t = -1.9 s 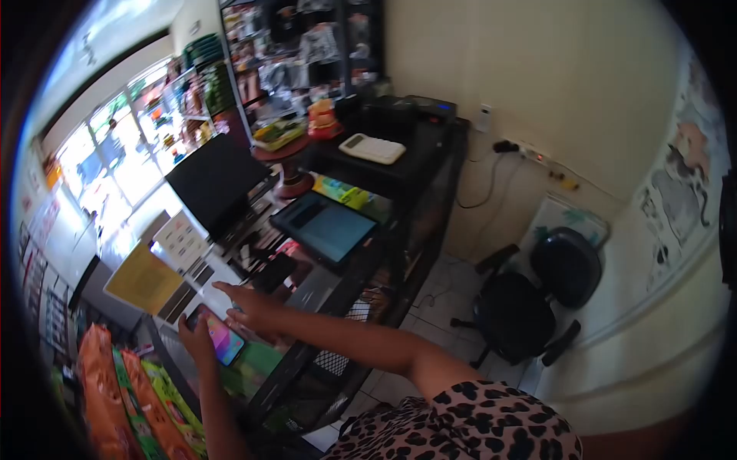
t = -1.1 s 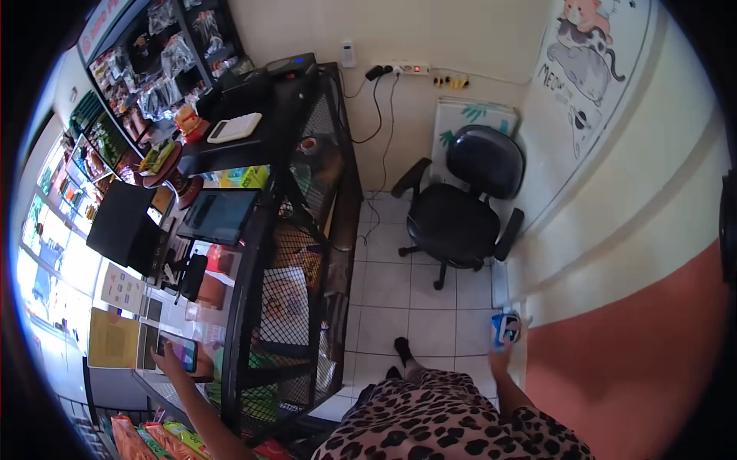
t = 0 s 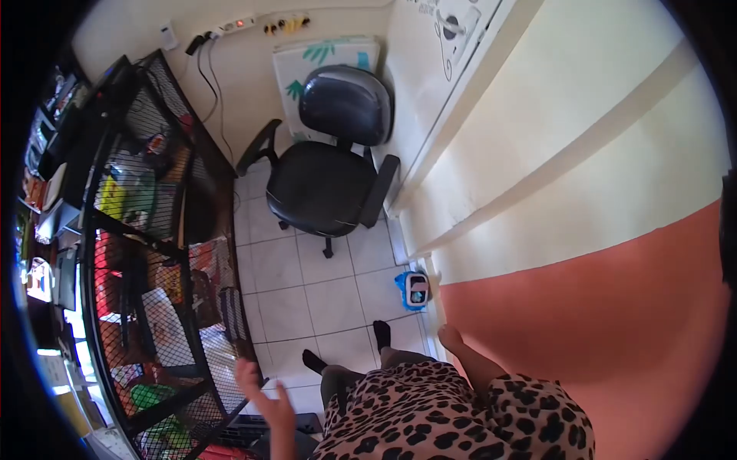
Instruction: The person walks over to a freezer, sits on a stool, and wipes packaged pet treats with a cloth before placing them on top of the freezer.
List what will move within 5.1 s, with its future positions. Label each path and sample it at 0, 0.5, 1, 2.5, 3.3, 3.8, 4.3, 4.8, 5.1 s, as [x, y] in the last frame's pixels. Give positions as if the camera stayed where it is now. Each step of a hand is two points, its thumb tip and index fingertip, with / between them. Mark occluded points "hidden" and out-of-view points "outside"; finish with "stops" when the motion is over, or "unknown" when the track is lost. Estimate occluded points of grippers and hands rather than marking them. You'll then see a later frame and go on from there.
left hand: [275, 385]/[250, 366] [323, 396]/[314, 391] [333, 396]/[325, 389] unknown
right hand: [438, 334]/[440, 335] [429, 299]/[428, 297] [420, 273]/[422, 273] [269, 366]/[268, 363] unknown

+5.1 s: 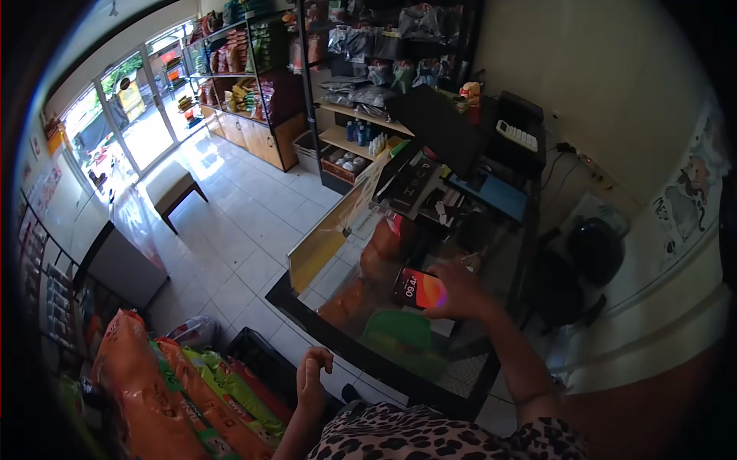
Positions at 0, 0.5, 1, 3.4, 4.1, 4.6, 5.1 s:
left hand: [308, 358]/[330, 358] [289, 323]/[273, 304] [279, 296]/[279, 271] [172, 237]/[173, 242] [124, 202]/[124, 204] [106, 202]/[104, 202] [107, 200]/[103, 203]
right hand: [428, 313]/[434, 272] [423, 317]/[433, 270] [463, 344]/[472, 334] [226, 191]/[230, 193] [170, 183]/[171, 185] [156, 180]/[158, 181] [148, 188]/[149, 189]

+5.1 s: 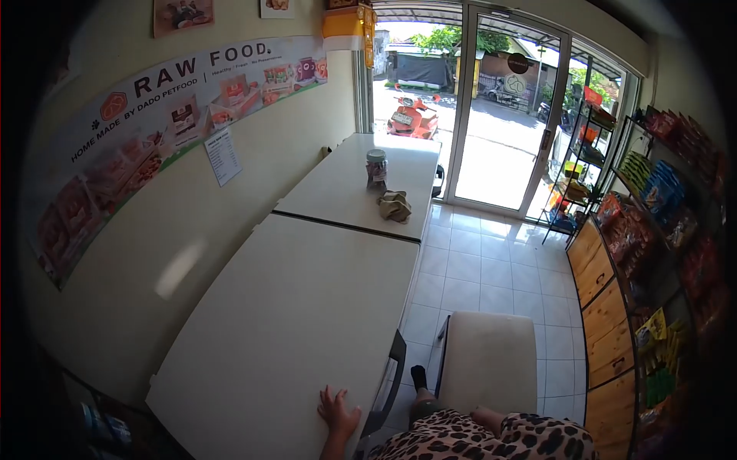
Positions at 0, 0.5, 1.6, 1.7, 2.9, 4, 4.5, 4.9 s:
clear plastic treat jar: [377, 172] [377, 172] [342, 200] [338, 226] [321, 344] [338, 353] [329, 362] [332, 353]
light blue jar lid: [375, 155] [375, 155] [359, 182] [358, 200] [331, 291] [316, 291] [355, 310] [359, 295]
left hand: [356, 408]/[341, 393] [352, 338]/[337, 327] [341, 334]/[324, 330] [341, 325]/[323, 321] [337, 349]/[315, 338] [359, 341]/[341, 323] [348, 345]/[328, 336] [348, 331]/[323, 327]
right hand: [469, 423]/[468, 420] [377, 167]/[379, 155] [360, 190]/[352, 172] [362, 209]/[348, 191] [338, 304]/[310, 276] [333, 294]/[300, 286] [356, 317]/[348, 290] [363, 300]/[357, 272]

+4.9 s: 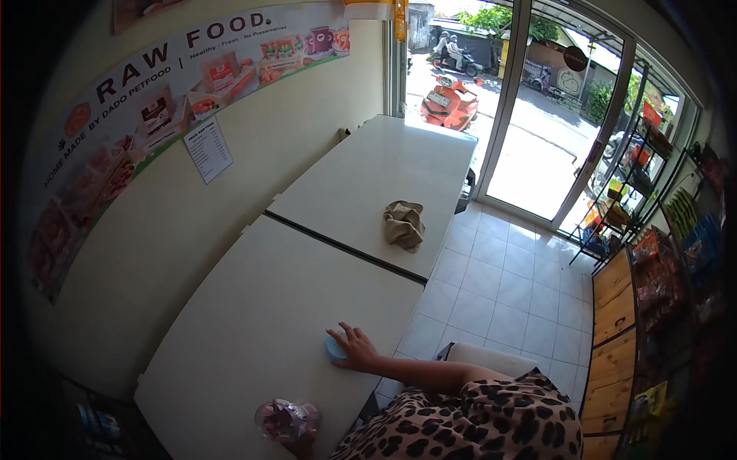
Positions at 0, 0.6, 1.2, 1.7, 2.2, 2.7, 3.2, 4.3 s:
clear plastic treat jar: [288, 422] [342, 364] [316, 373] [297, 378] [332, 374] [443, 390] [449, 395] [443, 401]
light blue jar lid: [336, 346] [345, 315] [358, 285] stops
beige cloth: [404, 224] [404, 224] [407, 219] [417, 239] [463, 377] [438, 361] [425, 392] [416, 390]
left hand: [300, 417]/[275, 405] [335, 334]/[303, 325] [325, 359]/[291, 352] [332, 401]/[290, 388] [354, 374]/[324, 379] [463, 399]/[435, 397] [457, 414]/[436, 400] [445, 401]/[443, 402]
right hand: [336, 361]/[333, 329] [354, 327]/[350, 296] [395, 238]/[398, 229] [422, 245]/[418, 247] [472, 372]/[465, 376] [449, 352]/[442, 356] [427, 386]/[423, 392] [413, 380]/[410, 384]

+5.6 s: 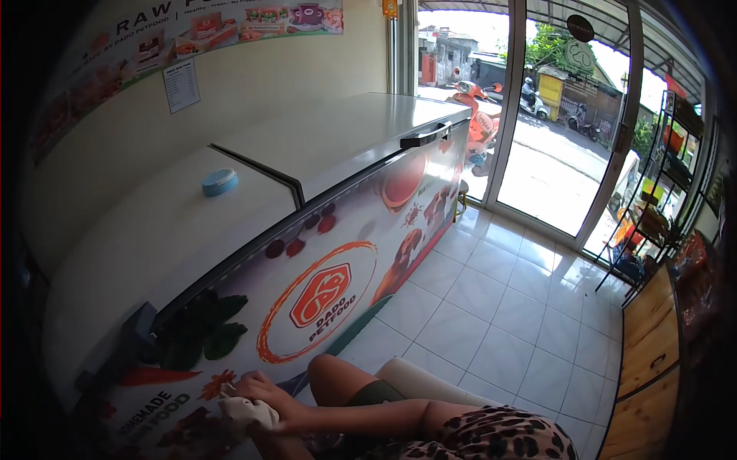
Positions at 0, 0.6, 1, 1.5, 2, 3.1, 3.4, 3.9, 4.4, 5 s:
beige cloth: [248, 415] [255, 430] [268, 436] [283, 429] [274, 400] [279, 367] [297, 443] [303, 369] [283, 428] [275, 367]
pink treat sachet: hidden [216, 416] [204, 426] [224, 413] [262, 388] [280, 415] [221, 425] [288, 399] [229, 421] [269, 387]
left hand: [257, 393]/[242, 395] [202, 426]/[218, 418] [200, 431]/[209, 422] [209, 416]/[228, 407] [253, 410]/[279, 389] [254, 401]/[268, 384] [197, 421]/[200, 400] [289, 408]/[284, 390] [238, 427]/[240, 409] [275, 409]/[287, 405]
right hand: [252, 424]/[236, 392] [257, 445]/[242, 418] [278, 449]/[256, 423] [288, 443]/[271, 419] [264, 406]/[265, 379] [263, 394]/[263, 362] [302, 456]/[281, 432] [279, 390]/[278, 359] [278, 436]/[270, 412] [257, 380]/[251, 357]

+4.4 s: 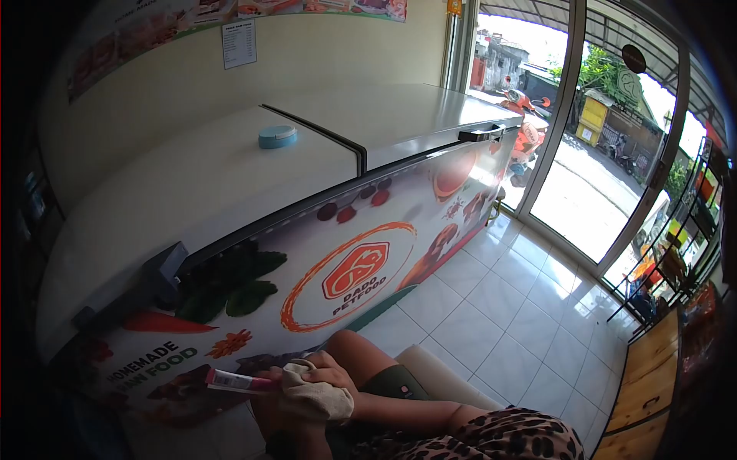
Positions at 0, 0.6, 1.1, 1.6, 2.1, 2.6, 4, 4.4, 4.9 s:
beige cloth: [313, 397] [319, 329] [302, 415] [296, 380] [323, 391] [342, 319] [287, 386] [311, 416] [318, 347]
pink treat sachet: [244, 383] [299, 352] [230, 368] [297, 342] [273, 356] [320, 367] [278, 350] [237, 380] [291, 370]
left hand: [254, 391]/[258, 372] [301, 376]/[314, 374] [240, 377]/[243, 362] [291, 371]/[304, 368] [275, 378]/[280, 357] [315, 381]/[313, 373] [296, 381]/[298, 369] [241, 392]/[245, 367] [298, 386]/[294, 358]
right hand: [305, 405]/[303, 378] [293, 341]/[295, 315] [292, 418]/[280, 393] [294, 374]/[286, 353] [316, 398]/[302, 370] [327, 328]/[331, 304] [281, 368]/[279, 353] [300, 420]/[291, 405] [293, 372]/[288, 347]

